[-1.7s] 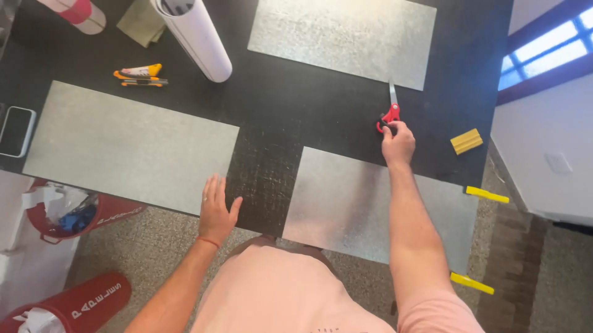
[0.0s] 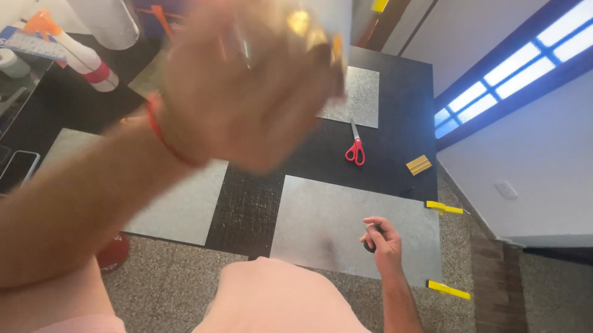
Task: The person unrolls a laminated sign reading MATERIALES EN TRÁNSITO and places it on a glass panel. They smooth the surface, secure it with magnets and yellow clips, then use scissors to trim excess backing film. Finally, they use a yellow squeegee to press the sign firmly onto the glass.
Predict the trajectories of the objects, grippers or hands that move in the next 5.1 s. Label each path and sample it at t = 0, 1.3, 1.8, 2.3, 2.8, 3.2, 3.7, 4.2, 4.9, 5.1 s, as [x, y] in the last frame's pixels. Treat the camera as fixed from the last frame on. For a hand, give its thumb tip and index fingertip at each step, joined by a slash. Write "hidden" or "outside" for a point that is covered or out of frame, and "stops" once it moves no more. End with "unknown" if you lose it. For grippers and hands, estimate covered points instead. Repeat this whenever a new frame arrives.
white MATERIALES EN TRÁNSITO sign: [310, 37] [352, 208] [375, 204] [406, 218] [387, 209] [329, 198] [322, 208] [325, 208] [345, 232] [349, 235]
left hand: [343, 140]/[324, 130] [340, 206]/[345, 187] [301, 208]/[297, 186] [379, 200]/[383, 157] [387, 141]/[368, 145] [268, 175]/[269, 178] [264, 208]/[261, 205] [267, 210]/[265, 206] [280, 247]/[270, 229] [285, 250]/[292, 227]
right hand: [371, 224]/[364, 223] [343, 224]/[368, 200] [457, 193]/[455, 201] [463, 198]/[457, 204] [443, 214]/[456, 215] [324, 246]/[324, 231] [322, 252]/[322, 249] [332, 257]/[335, 261] [395, 293]/[398, 292] [393, 274]/[390, 260]

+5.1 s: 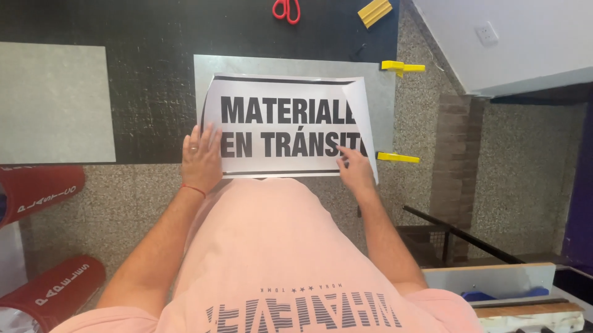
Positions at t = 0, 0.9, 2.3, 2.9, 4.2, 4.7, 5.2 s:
white MATERIALES EN TRÁNSITO sign: [287, 128] [294, 129] [271, 101] stops
left hand: [218, 155]/[217, 130] [227, 131]/[223, 106] [216, 102]/[202, 68] [215, 100]/[201, 67] [202, 125]/[200, 67] stops
right hand: [339, 160]/[336, 147] [334, 130]/[351, 109] [218, 83]/[210, 58] [217, 81]/[209, 57] [216, 80]/[208, 55] [215, 80]/[207, 55] [220, 81]/[215, 55]

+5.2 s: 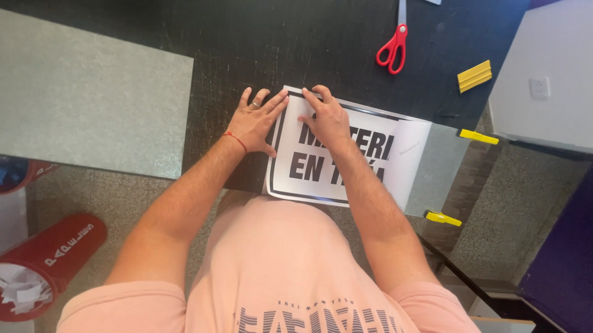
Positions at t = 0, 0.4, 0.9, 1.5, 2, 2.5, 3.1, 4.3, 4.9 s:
white MATERIALES EN TRÁNSITO sign: [348, 153] [360, 158] [358, 158] [361, 157] [362, 157] [355, 155] [344, 153] [388, 170] [373, 163]
round black magnet: [446, 115] [446, 115] [446, 115] [446, 115] [446, 115] [446, 115] hidden hidden [479, 160]
left hand: [274, 158]/[286, 101] [272, 159]/[288, 101] [271, 159]/[285, 102] [272, 158]/[286, 103] [273, 159]/[287, 102] [274, 159]/[287, 102] [273, 160]/[288, 102] [470, 164]/[469, 154] [434, 150]/[438, 130]
right hand: [302, 119]/[306, 92] [390, 135]/[410, 117] [398, 138]/[417, 121] [397, 138]/[416, 120] [397, 137]/[417, 120] [309, 121]/[310, 115] [410, 101]/[410, 92] [453, 184]/[481, 164] [468, 153]/[464, 156]

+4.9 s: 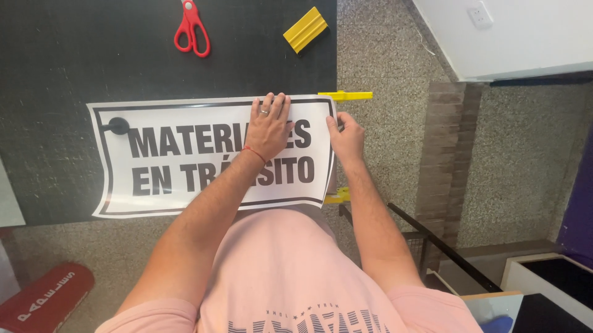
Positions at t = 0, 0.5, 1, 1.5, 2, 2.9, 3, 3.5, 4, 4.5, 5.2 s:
round black magnet: [340, 121] [341, 121] [344, 121] [314, 118] [275, 114] [228, 115] stops
yellow spring clamp: [346, 95] [346, 95] [346, 95] [346, 95] [346, 95] [346, 95] [346, 95] [346, 95] [335, 97] [357, 82] [340, 114]
left hand: [292, 123]/[290, 100] [293, 123]/[290, 100] [307, 145]/[293, 103] [293, 168]/[289, 107] [287, 168]/[289, 119] [291, 173]/[290, 113] [291, 174]/[290, 112] [307, 165]/[306, 130] [326, 161]/[320, 115] [324, 162]/[325, 113] [327, 159]/[330, 98]
right hand: [329, 117]/[330, 120] [330, 117]/[332, 119] [327, 119]/[339, 118] [333, 119]/[339, 118] [278, 116]/[270, 100] [231, 116]/[223, 100] [253, 118]/[248, 104] [347, 150]/[351, 133] [341, 114]/[342, 100] [359, 99]/[363, 91] [348, 119]/[352, 113]

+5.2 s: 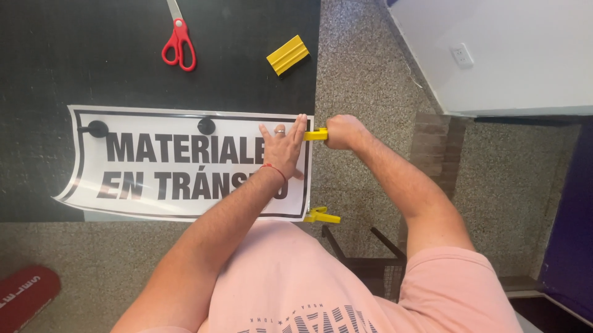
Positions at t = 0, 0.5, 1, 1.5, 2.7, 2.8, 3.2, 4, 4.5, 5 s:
white MATERIALES EN TRÁNSITO sign: [190, 166] [190, 164] [191, 164] [189, 162] [191, 169] [190, 169] [189, 168] [186, 175] [175, 171] [180, 171]
yellow spring clamp: [322, 216] [322, 216] [322, 216] [308, 210] [308, 200] [309, 202] [308, 207] [302, 211] stops
left hand: [300, 177]/[306, 119] [301, 178]/[308, 119] [300, 195]/[303, 170] [299, 207]/[306, 193] [299, 221]/[310, 190] [298, 221]/[309, 190] [299, 220]/[309, 190] [150, 223]/[106, 214] [137, 228]/[109, 211] [130, 219]/[107, 211]
right hand: [325, 140]/[330, 135] [318, 141]/[322, 133] [324, 217]/[327, 198] [313, 227]/[312, 212] [313, 211]/[312, 197] [310, 219]/[310, 196] [308, 218]/[313, 202] [306, 224]/[313, 207] [279, 212]/[278, 194] [260, 222]/[247, 210]

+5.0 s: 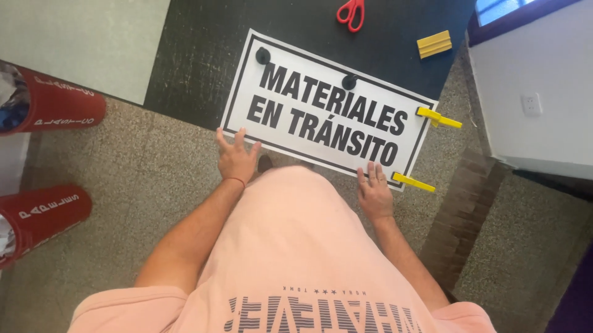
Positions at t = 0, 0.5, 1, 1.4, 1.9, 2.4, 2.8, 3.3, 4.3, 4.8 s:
round black magnet: [262, 56] [262, 56] [264, 63] [276, 56] [325, 153] stops
left hand: [259, 144]/[242, 132] [262, 147]/[246, 125] [224, 128]/[249, 78] [222, 129]/[247, 78] [222, 129]/[247, 79] [227, 129]/[246, 81] [245, 121]/[234, 98] [237, 115]/[243, 112] [240, 134]/[240, 116] [221, 133]/[221, 111]
right hand: [360, 184]/[357, 169] [341, 150]/[348, 142] [257, 63]/[263, 49] [278, 51]/[280, 50] [323, 153]/[325, 151] [316, 155]/[323, 143] [273, 143]/[274, 135] [240, 131]/[241, 125] [237, 131]/[235, 120] [253, 128]/[241, 124]

